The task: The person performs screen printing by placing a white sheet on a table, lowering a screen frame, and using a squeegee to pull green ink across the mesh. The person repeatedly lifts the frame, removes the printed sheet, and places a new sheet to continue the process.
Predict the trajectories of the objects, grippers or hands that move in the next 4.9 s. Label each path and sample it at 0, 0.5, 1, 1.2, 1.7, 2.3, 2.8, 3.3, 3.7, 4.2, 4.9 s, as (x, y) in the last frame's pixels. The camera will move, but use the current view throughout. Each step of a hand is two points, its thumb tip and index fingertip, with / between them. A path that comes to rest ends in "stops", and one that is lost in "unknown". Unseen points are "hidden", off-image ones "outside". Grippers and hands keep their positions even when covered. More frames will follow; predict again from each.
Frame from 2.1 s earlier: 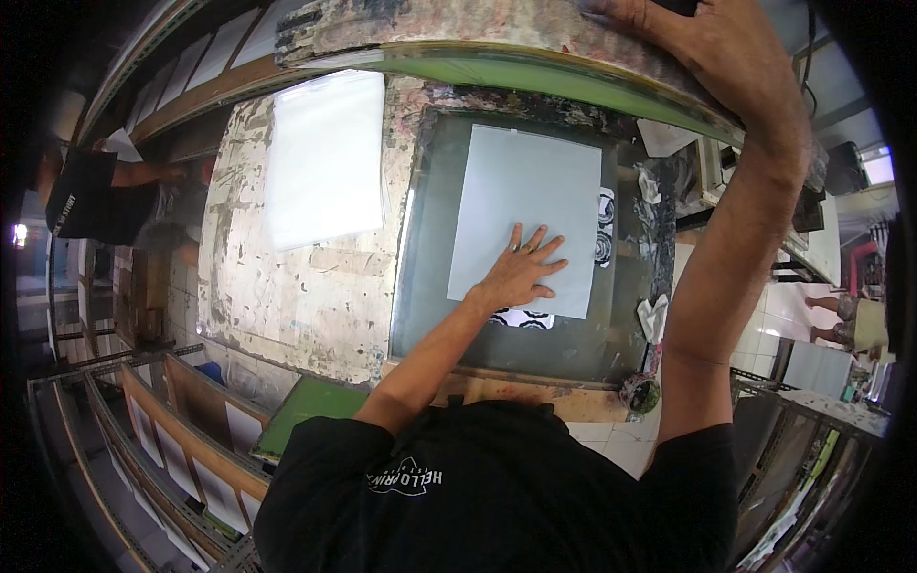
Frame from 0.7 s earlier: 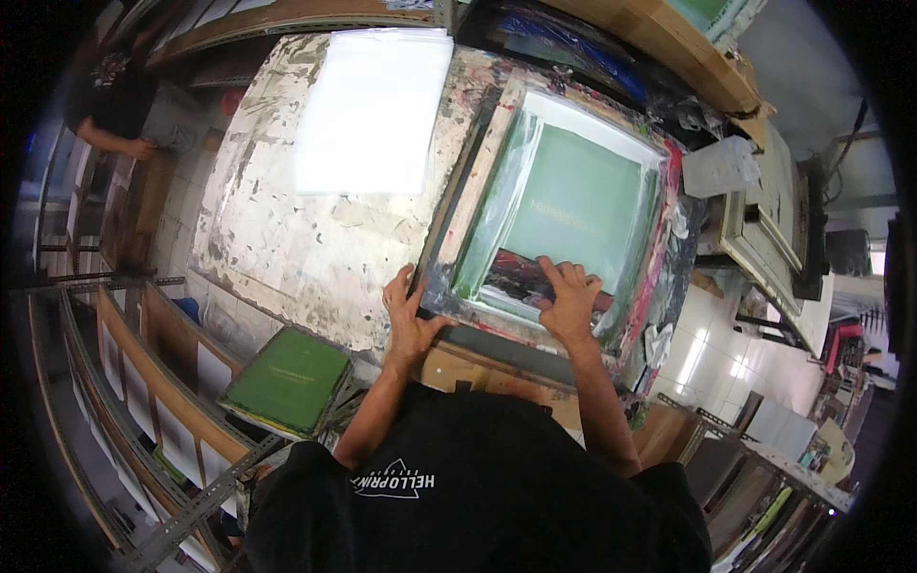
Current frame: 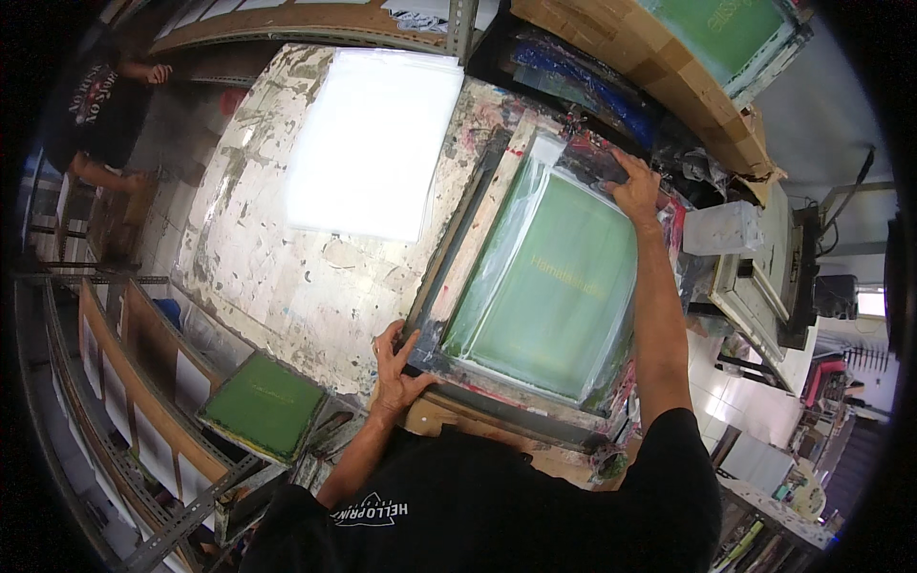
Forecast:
wooden screen frame with green mesh: (552, 272) (556, 273) (605, 299) (626, 259) (698, 230) (663, 182) (664, 181) (669, 181) (681, 184) (704, 211) (700, 218)
dark red squeegee: (613, 165) (598, 234) (598, 366) (706, 261) (760, 201) (796, 148) (772, 144) (777, 149) (791, 162) (829, 222) (812, 216)
translucent white sheet: hidden hidden hidden (590, 373) (561, 281) (398, 241) (293, 247) (293, 247) (293, 247) (293, 247) hidden
translucent white sheet: hidden hidden hidden hidden hidden hidden hidden (390, 145) (499, 247) (559, 272) (558, 272)
left hand: (442, 380)/(420, 332) (446, 376)/(417, 328) (471, 344)/(415, 281) (478, 216)/(442, 161) (544, 197)/(532, 191) (300, 202)/(301, 205) (349, 202)/(333, 198) (430, 216)/(427, 213) (531, 323)/(546, 284) (564, 358)/(588, 324) (561, 362)/(586, 330)
right hand: (609, 184)/(614, 147) (594, 241)/(589, 213) (590, 403)/(624, 351) (696, 313)/(745, 239) (777, 223)/(811, 182) (780, 184)/(797, 144) (782, 184)/(788, 144) (782, 191)/(782, 144) (775, 200)/(787, 154) (774, 212)/(786, 166) (777, 222)/(776, 176)

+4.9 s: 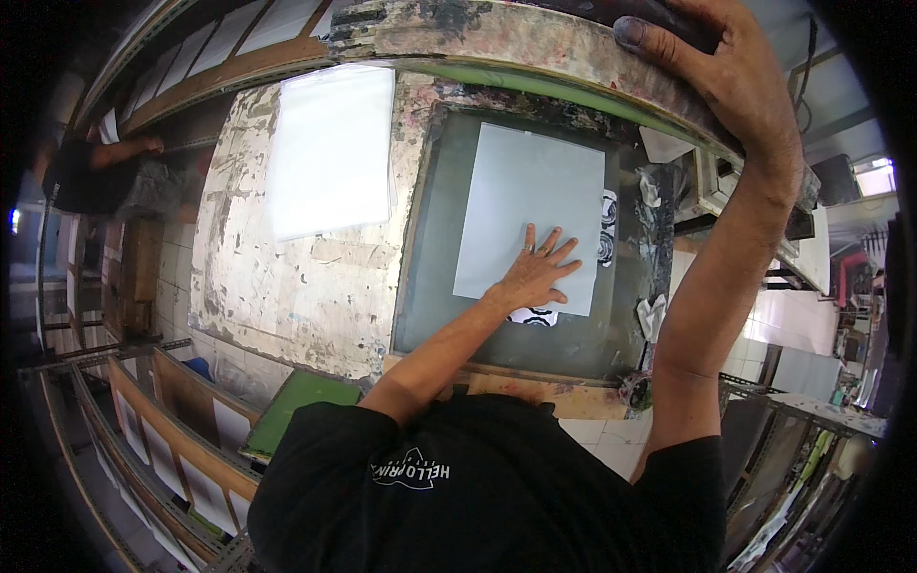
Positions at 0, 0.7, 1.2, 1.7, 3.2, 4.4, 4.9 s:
wooden screen frame with green mesh: (559, 72) (539, 127) (529, 212) (524, 218) (544, 122) (545, 70) (539, 59)
dark red squeegee: (666, 17) (603, 82) (533, 299) (554, 169) (594, 74) (619, 7) (622, 3)
translucent white sheet: (532, 216) (532, 233) (532, 233) (532, 233) (532, 233) (328, 246) (222, 261)
left hand: (562, 303)/(577, 266) (533, 281)/(463, 181) (447, 333)/(411, 290) (445, 342)/(413, 303) (449, 146)/(421, 128) (243, 259)/(229, 268) (378, 199)/(372, 198)
right hand: (619, 33)/(621, 9) (627, 117)/(634, 61) (529, 315)/(518, 273) (557, 187)/(548, 145) (622, 120)/(632, 50) (655, 39)/outside (651, 33)/outside

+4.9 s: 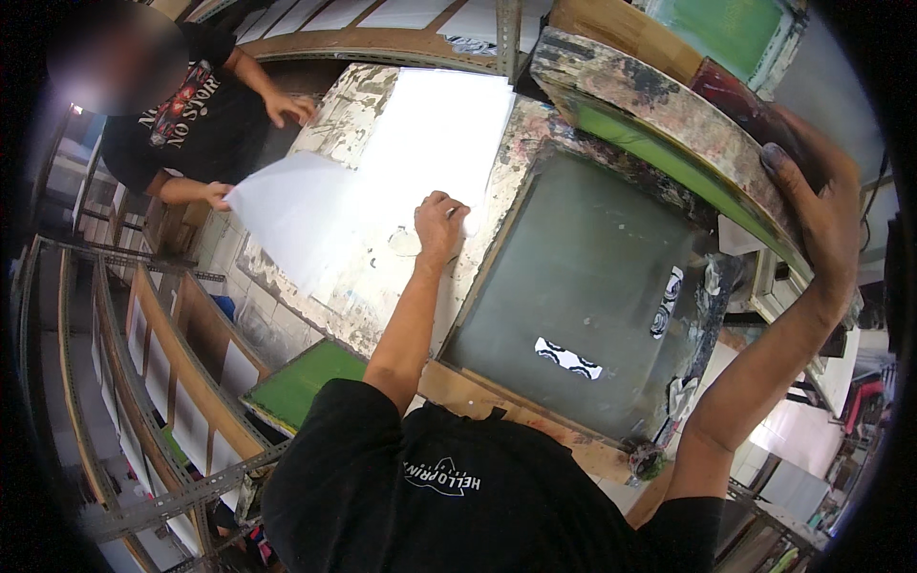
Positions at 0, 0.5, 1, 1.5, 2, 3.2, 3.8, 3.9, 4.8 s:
wooden screen frame with green mesh: (673, 140) (682, 147) (694, 151) (697, 161) (691, 165) (597, 270) (596, 269) (598, 270) (676, 150)
dark red squeegee: (752, 115) (751, 113) (797, 146) (793, 151) (780, 151) (633, 237) (646, 188) (646, 213) (740, 139)
translucent white sheet: (437, 150) (533, 236) (611, 265) (610, 273) (609, 275) hidden hidden hidden (639, 273)
left hand: (469, 209)/(463, 207) (546, 299)/(553, 265) (603, 342)/(625, 313) (598, 353)/(621, 325) (602, 351)/(630, 314) (489, 361)/(473, 315) (492, 366)/(475, 314) (493, 365)/(476, 314) (583, 185)/(566, 163)
right hand: (769, 151)/(770, 115) (769, 153)/(774, 113) (754, 140)/(763, 114) (755, 147)/(759, 127) (748, 165)/(754, 133) (628, 254)/(631, 214) (648, 200)/(643, 173) (644, 219)/(636, 192) (751, 177)/(766, 125)

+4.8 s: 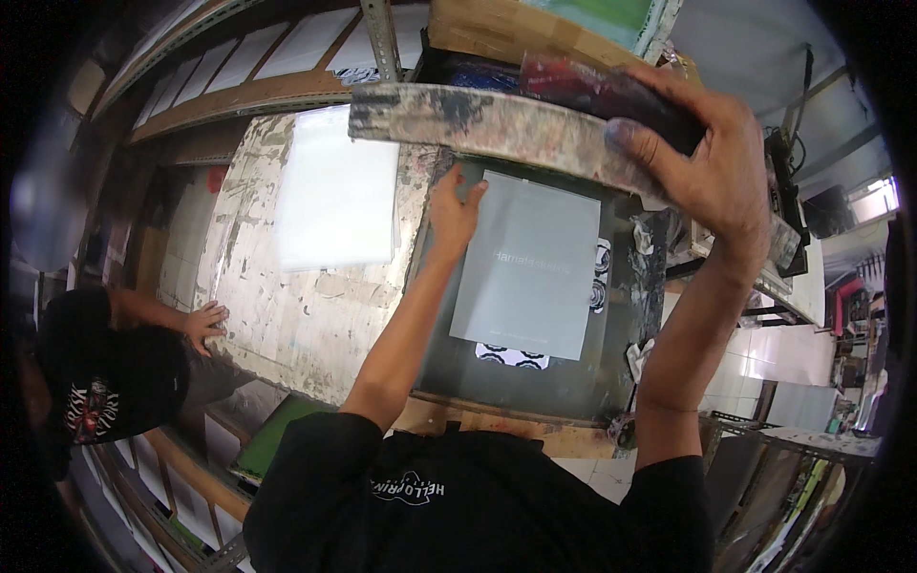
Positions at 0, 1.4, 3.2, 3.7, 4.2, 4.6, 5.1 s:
wooden screen frame with green mesh: (537, 132) (537, 132) (556, 134) (556, 138) (541, 176) (527, 261) (524, 257)
dark red squeegee: (605, 97) (623, 76) (617, 82) (617, 82) (603, 137) (527, 334) (539, 275)
translucent white sheet: (527, 265) (302, 282) hidden hidden hidden hidden hidden
left hand: (484, 187)/(464, 170) (270, 264)/(260, 270) unknown
right hand: (626, 132)/(633, 73) (649, 111)/(649, 66) (607, 120)/(624, 81) (612, 123)/(626, 83) (622, 176)/(626, 110) (536, 343)/(533, 308) (539, 293)/(530, 253)

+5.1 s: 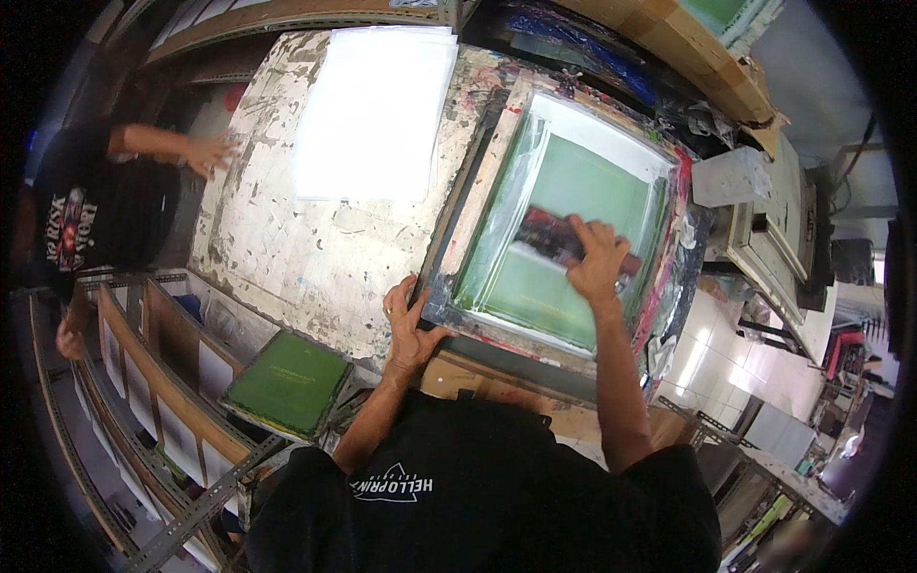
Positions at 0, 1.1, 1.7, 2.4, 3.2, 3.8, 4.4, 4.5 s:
wooden screen frame with green mesh: (566, 222) (569, 227) (622, 157) (666, 119) (615, 209) (567, 223) (565, 233) (563, 230)
dark red squeegee: (577, 244) (593, 263) (766, 212) (739, 239) (709, 265) (566, 306) (611, 114) (609, 107)
translucent white sheet: (592, 269) (592, 269) (592, 269) (581, 235) (355, 241) (98, 323) stops
left hand: (455, 332)/(429, 289) (461, 334)/(427, 286) (496, 143)/(479, 121) (532, 151)/(528, 149) (353, 212)/(312, 179) (460, 331)/(429, 281) (459, 334)/(428, 290) (455, 332)/(425, 292)
right hand: (573, 262)/(572, 219) (590, 264)/(579, 234) (732, 210)/(756, 143) (777, 118)/(782, 90) (698, 265)/(727, 197) (559, 325)/(553, 277) (607, 130)/(609, 88) (610, 123)/(617, 85)

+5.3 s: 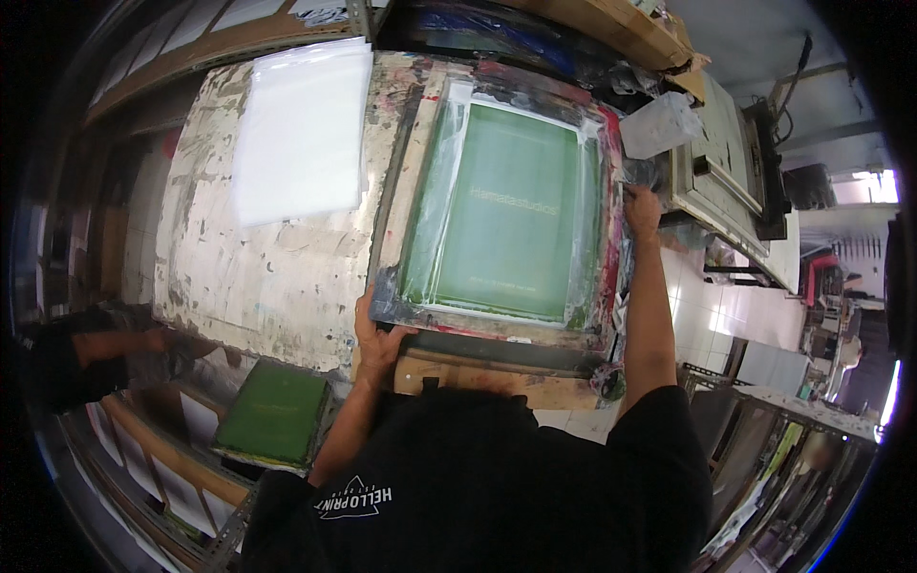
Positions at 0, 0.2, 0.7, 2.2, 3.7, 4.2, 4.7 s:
wooden screen frame with green mesh: (502, 208) (500, 204) (501, 204) (520, 203) (556, 178) (530, 196) (512, 208)
small white rag: (628, 189) (646, 193) (466, 275) (562, 365) hidden (588, 322) hidden
left hand: (419, 327)/(380, 286) (420, 326)/(380, 284) (425, 321)/(382, 278) (416, 305)/(371, 262) (350, 199)/(327, 178) (386, 286)/(348, 246) (398, 316)/(364, 285)
right hand: (627, 194)/(628, 184) (640, 195)/(642, 185) (475, 277)/(473, 272) (564, 372)/(567, 367) (639, 230)/(651, 218) (602, 318)/(608, 301) (595, 307)/(561, 275)

